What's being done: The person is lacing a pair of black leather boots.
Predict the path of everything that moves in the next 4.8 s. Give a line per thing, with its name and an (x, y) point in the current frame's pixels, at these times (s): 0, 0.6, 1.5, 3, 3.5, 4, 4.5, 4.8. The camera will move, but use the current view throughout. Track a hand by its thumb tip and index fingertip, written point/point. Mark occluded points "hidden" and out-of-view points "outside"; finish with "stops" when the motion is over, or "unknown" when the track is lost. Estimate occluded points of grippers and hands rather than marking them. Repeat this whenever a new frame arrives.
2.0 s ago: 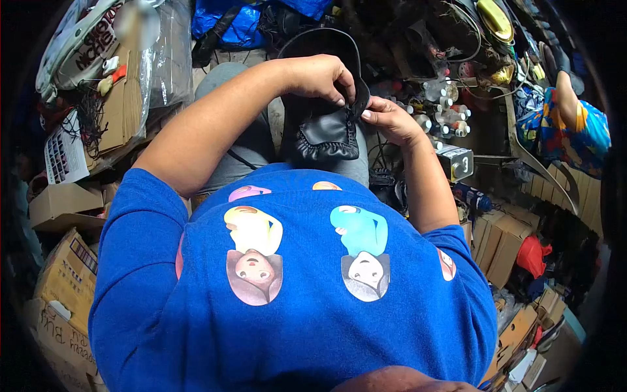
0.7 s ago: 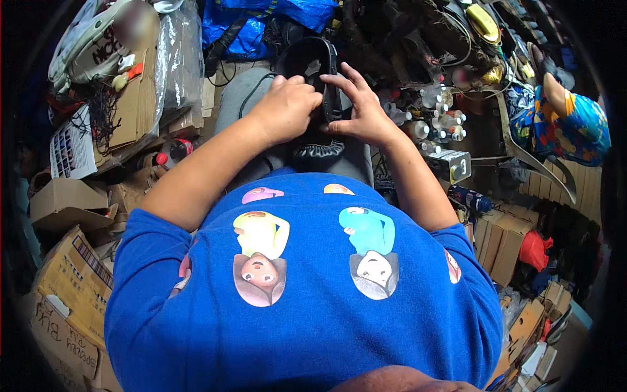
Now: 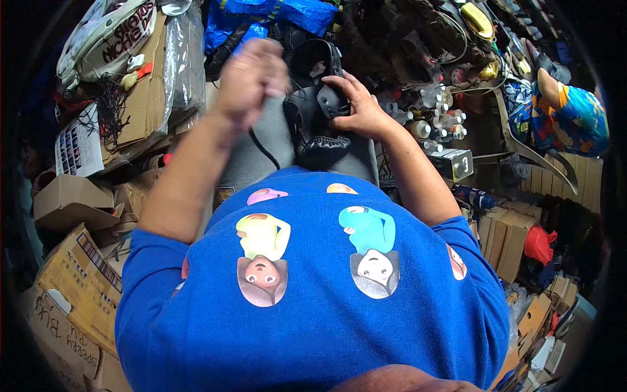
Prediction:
black leather boot upper: (317, 104) (316, 104) (324, 96) (319, 96) (317, 94) (319, 89) (321, 95) (315, 99)
black thread with needle: (307, 102) (353, 106) (369, 87) (345, 110) (337, 111) (347, 112) (328, 103) (316, 97)
left hand: (270, 47)/(281, 55) (304, 109)/(290, 75) (323, 93)/(317, 88) (313, 111)/(313, 105) (312, 108)/(316, 106) (309, 117)/(329, 108) (319, 114)/(326, 107) (286, 96)/(299, 93)
right hand: (333, 125)/(324, 79) (362, 125)/(367, 106) (380, 78)/(383, 75) (361, 121)/(352, 111) (356, 121)/(345, 111) (346, 124)/(350, 119) (330, 130)/(339, 80) (342, 113)/(345, 77)

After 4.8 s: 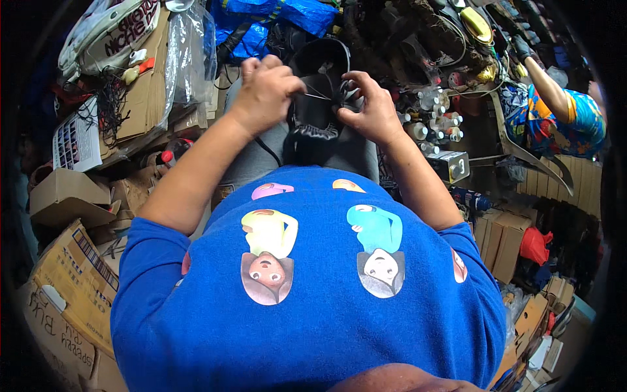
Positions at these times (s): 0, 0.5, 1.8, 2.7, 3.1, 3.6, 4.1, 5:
black thread with needle: (315, 96) (206, 61) (321, 81) (362, 80) (365, 88) (400, 102) (387, 113) (330, 126)
left hand: (286, 94)/(299, 91) (157, 62)/(169, 51) (297, 118)/(298, 111) (301, 106)/(321, 89) (352, 77)/(360, 73) (233, 63)/(241, 57) (333, 101)/(345, 93) (201, 5)/(206, 14)
right hand: (341, 112)/(345, 77) (335, 118)/(338, 67) (336, 83)/(322, 83) (384, 91)/(378, 83) (372, 84)/(369, 77) (403, 85)/(393, 77) (402, 102)/(395, 92) (377, 150)/(362, 154)

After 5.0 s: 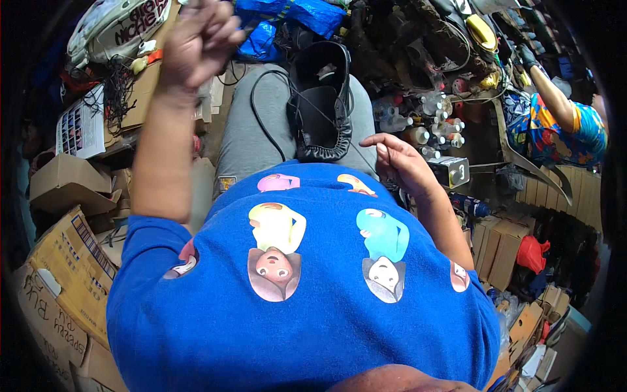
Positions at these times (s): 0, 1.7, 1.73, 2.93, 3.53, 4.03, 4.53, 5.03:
black thread with needle: (333, 123) (257, 92) (262, 93) (369, 120) (373, 133) (376, 134) (311, 86) (322, 83)
left hand: (211, 0)/(216, 9) (209, 59)/(205, 63) (203, 56)/(196, 54) (370, 83)/(369, 74) (362, 141)/(377, 127) (363, 134)/(360, 129) (258, 35)/(242, 50) outside/(244, 4)
right hand: (378, 150)/(363, 153) (395, 160)/(389, 161) (401, 165)/(395, 161) (403, 118)/(386, 123) (410, 134)/(392, 134) (382, 137)/(367, 146) (378, 149)/(383, 165) (383, 166)/(390, 179)

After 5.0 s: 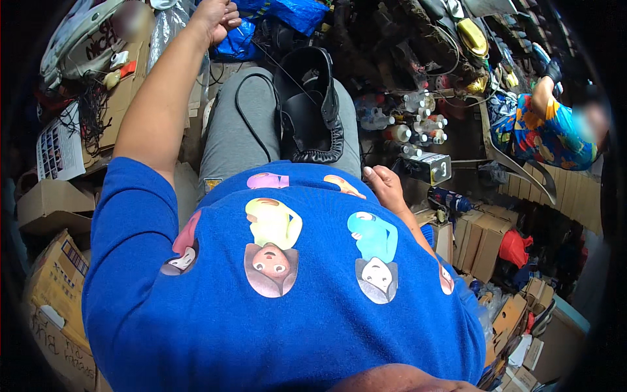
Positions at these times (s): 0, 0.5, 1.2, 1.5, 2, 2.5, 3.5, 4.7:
black leather boot upper: (309, 106) (309, 106) (309, 106) (319, 103) (314, 106) (309, 105) (310, 115) (307, 91)
black thread with needle: (299, 86) (378, 175) (257, 87) (257, 87) (243, 81) (227, 86) hidden hidden
left hand: outside/(216, 6) (329, 95)/(336, 87) (171, 97)/(167, 83) (301, 123)/(307, 98) (302, 116)/(312, 108) (302, 103)/(322, 96) (297, 113)/(335, 103) (271, 118)/(310, 102)
right hand: (363, 170)/(370, 182) (393, 187)/(378, 173) (465, 260)/(441, 277) (394, 82)/(398, 75) (396, 76)/(401, 66) (402, 85)/(407, 82) (365, 162)/(346, 159) (365, 177)/(354, 168)

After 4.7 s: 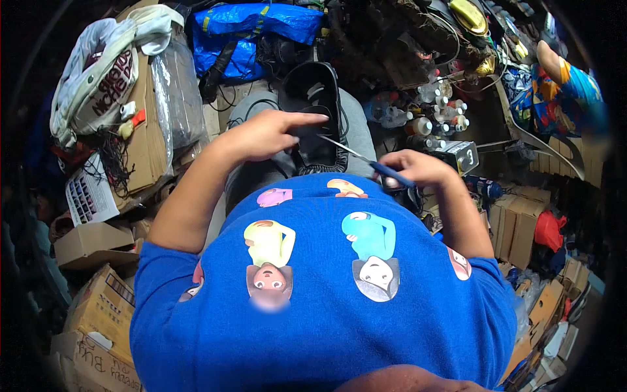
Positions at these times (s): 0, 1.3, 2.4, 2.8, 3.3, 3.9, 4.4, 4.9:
black leather boot upper: (315, 110) (313, 115) (412, 227) (411, 219) (410, 208) hidden hidden hidden
black thread with needle: hidden hidden (457, 232) (462, 246) (468, 247) (482, 208) (450, 217) (399, 106)
left hand: (286, 140)/(322, 119) (267, 140)/(278, 118) (419, 185)/(449, 167) (424, 203)/(454, 185) (433, 207)/(454, 162) (426, 133)/(436, 80) (382, 105)/(390, 100) (372, 67)/(361, 64)
right hand: (385, 186)/(375, 176) (338, 67)/(325, 61) (390, 237)/(389, 237) (393, 225)/(391, 228) (375, 217)/(373, 205) (443, 139)/(432, 127) (394, 125)/(380, 120) (374, 81)/(367, 73)

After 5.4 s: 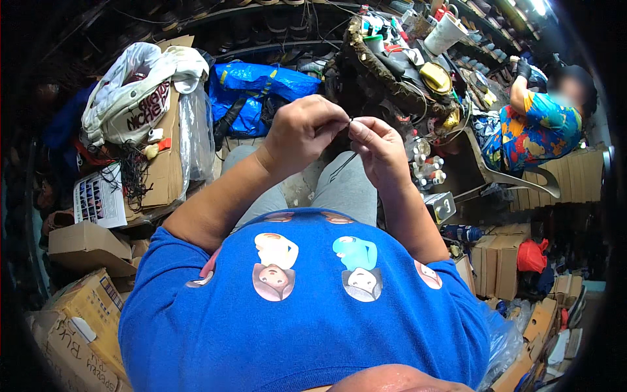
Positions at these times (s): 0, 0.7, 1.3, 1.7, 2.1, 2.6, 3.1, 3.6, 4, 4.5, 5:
black leather boot upper: hidden hidden hidden hidden (280, 129) (280, 129) (280, 129) (280, 129) (280, 129) (276, 140) (297, 142)
black thread with needle: (349, 149) (341, 154) (327, 187) (291, 113) (103, 179) hidden hidden hidden hidden hidden hidden
left hand: (338, 127)/(345, 118) (335, 143)/(337, 135) (287, 97)/(292, 89) (253, 122)/(258, 124) (91, 136)/(96, 135) (131, 165)/(122, 157) (137, 159)/(126, 146) (233, 121)/(233, 105) (252, 119)/(248, 118) (286, 176)/(280, 162) (289, 157)/(273, 154)
right hand: (355, 128)/(350, 124) (348, 142)/(342, 141) (329, 172)/(329, 174) (360, 127)/(349, 108) (318, 177)/(303, 161) (233, 356)/(190, 348) outside (361, 184)/(360, 170) (365, 171)/(373, 161) (369, 172)/(375, 165) (353, 165)/(363, 144)

